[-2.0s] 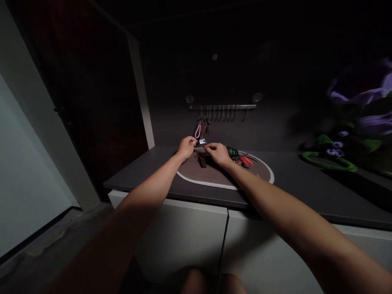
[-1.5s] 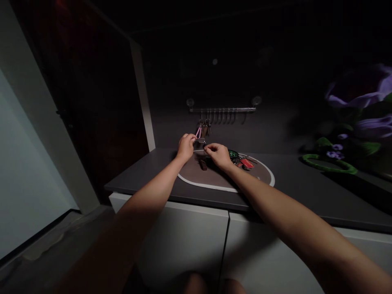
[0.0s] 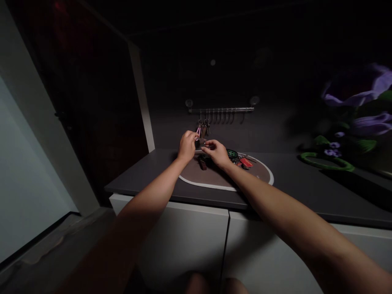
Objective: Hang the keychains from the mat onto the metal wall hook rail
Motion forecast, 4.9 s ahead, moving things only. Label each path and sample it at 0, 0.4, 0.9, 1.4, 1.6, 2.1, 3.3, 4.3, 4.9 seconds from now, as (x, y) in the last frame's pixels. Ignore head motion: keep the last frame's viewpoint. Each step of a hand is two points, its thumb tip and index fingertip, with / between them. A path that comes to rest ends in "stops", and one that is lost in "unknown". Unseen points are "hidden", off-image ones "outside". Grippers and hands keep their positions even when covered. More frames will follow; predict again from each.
small keychain with dark fob and silver key: (198, 144) (199, 143) (205, 143) (207, 145) (206, 146) (206, 146) (211, 127) (208, 129) (208, 129)
left hand: (194, 137)/(200, 138) (193, 137)/(198, 138) (199, 144)/(202, 145) (206, 143)/(207, 144) (204, 143)/(205, 144) (203, 142)/(204, 142) (196, 142)/(198, 145) (199, 149)/(203, 149) (200, 156)/(205, 156)
right hand: (203, 147)/(205, 144) (207, 143)/(206, 144) (211, 137)/(211, 139) (209, 139)/(207, 141) (207, 141)/(207, 141) (208, 140)/(209, 142) (212, 119)/(211, 120) (214, 132)/(215, 129) (214, 149)/(211, 147)

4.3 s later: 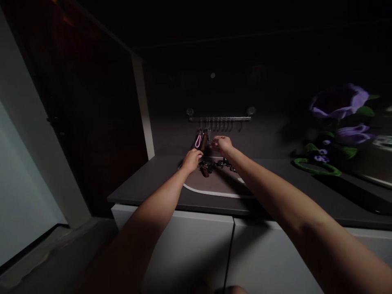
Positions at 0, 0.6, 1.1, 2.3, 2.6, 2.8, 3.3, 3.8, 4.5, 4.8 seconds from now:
keyring with black-headed keys: hidden hidden (202, 162) (206, 153) (208, 156) (210, 158) (208, 156) (210, 155) (217, 137) (215, 134)
left hand: (200, 156)/(204, 156) (201, 163)/(206, 162) (201, 156)/(204, 156) (205, 152)/(204, 151) (206, 152)/(205, 152) stops
right hand: (215, 140)/(215, 138) (215, 157)/(212, 155) (213, 157)/(210, 155) (209, 155)/(209, 155) (211, 153)/(210, 154) (211, 152)/(210, 153) (210, 152)/(209, 151) (211, 150)/(211, 151) (216, 130)/(218, 133) (214, 125)/(215, 128)

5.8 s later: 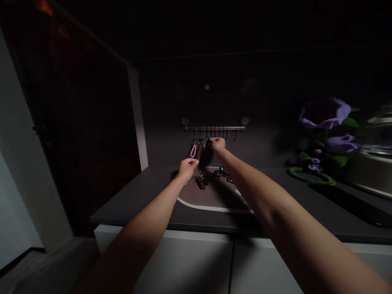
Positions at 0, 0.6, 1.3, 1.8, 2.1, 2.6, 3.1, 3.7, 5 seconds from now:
small ring of dark and silver keys: hidden hidden hidden (204, 175) (201, 174) (203, 171) (210, 165) (213, 167) (215, 165)
left hand: (200, 161)/(199, 163) (198, 162)/(199, 162) (203, 167)/(205, 166) (205, 175)/(201, 175) (202, 176)/(201, 177) (202, 169)/(201, 169) (210, 160)/(207, 160) (209, 160)/(209, 159) (214, 160)/(213, 160)
right hand: (210, 138)/(209, 140) (208, 139)/(209, 139) (216, 161)/(215, 160) (213, 169)/(210, 169) (214, 168)/(211, 169) (214, 169)/(212, 170) (215, 164)/(212, 164) (215, 165)/(214, 166) (215, 161)/(216, 162)

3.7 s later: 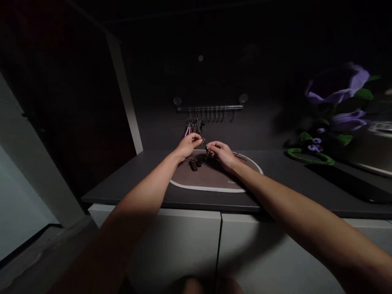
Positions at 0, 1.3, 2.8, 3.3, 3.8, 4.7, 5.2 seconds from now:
small ring of dark and silver keys: (206, 148) (207, 145) (207, 126) stops
left hand: (203, 141)/(202, 140) (207, 141)/(206, 141) (197, 141)/(198, 142) (197, 142)/(197, 143) (198, 143)/(198, 144) (202, 148)/(203, 148) (204, 153)/(204, 152)
right hand: (207, 145)/(207, 147) (208, 141)/(209, 143) (208, 121)/(209, 121) (210, 124)/(210, 121) (210, 124)/(211, 121) (216, 133)/(216, 130) (217, 149)/(214, 149)

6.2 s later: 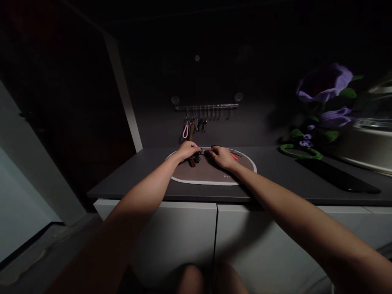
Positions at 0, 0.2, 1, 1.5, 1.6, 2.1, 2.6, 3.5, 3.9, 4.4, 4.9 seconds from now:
large key bunch with brown leather fob: (193, 161) (194, 159) (196, 156) (199, 152) (200, 152) (203, 153) (206, 150) (221, 147) stops
small bunch of black keys: (198, 159) (198, 159) (198, 159) (198, 159) (198, 159) (198, 159) (198, 159) (206, 163) (204, 162) (203, 144) (206, 124)
left hand: (201, 149)/(199, 152) (201, 147)/(199, 149) (202, 139)/(201, 140) (202, 135)/(202, 137) (203, 136)/(202, 138) (207, 137)/(204, 138) (206, 137)/(205, 136) (207, 165)/(205, 164) (206, 158)/(205, 159) (207, 139)/(204, 141) (206, 119)/(207, 121)
right hand: (210, 153)/(208, 153) (211, 152)/(208, 153) (212, 150)/(208, 149) (210, 144)/(207, 143) (210, 142)/(207, 142) (208, 142)/(209, 142) (211, 137)/(212, 138) (225, 132)/(227, 134) (223, 133)/(224, 135) stops

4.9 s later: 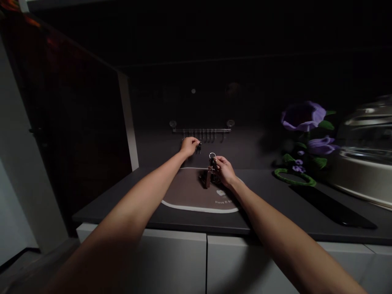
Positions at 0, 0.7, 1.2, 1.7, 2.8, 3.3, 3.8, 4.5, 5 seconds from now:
large key bunch with brown leather fob: (211, 171) (210, 174) (210, 174) (210, 172) (208, 151) (206, 151) stops
small bunch of black keys: (199, 147) (204, 141) (204, 143) (202, 147) stops
left hand: (200, 142)/(200, 144) (204, 135)/(205, 136) (203, 136)/(204, 137) (201, 142)/(200, 134) (194, 163)/(195, 165) (192, 161)/(193, 163) (194, 163)/(195, 164) (199, 174)/(207, 173) (199, 173)/(200, 173)
right hand: (214, 158)/(215, 159) (212, 162)/(213, 162) (211, 162)/(213, 162) (212, 161)/(214, 161) (210, 141)/(211, 143) (210, 140)/(209, 140) unknown

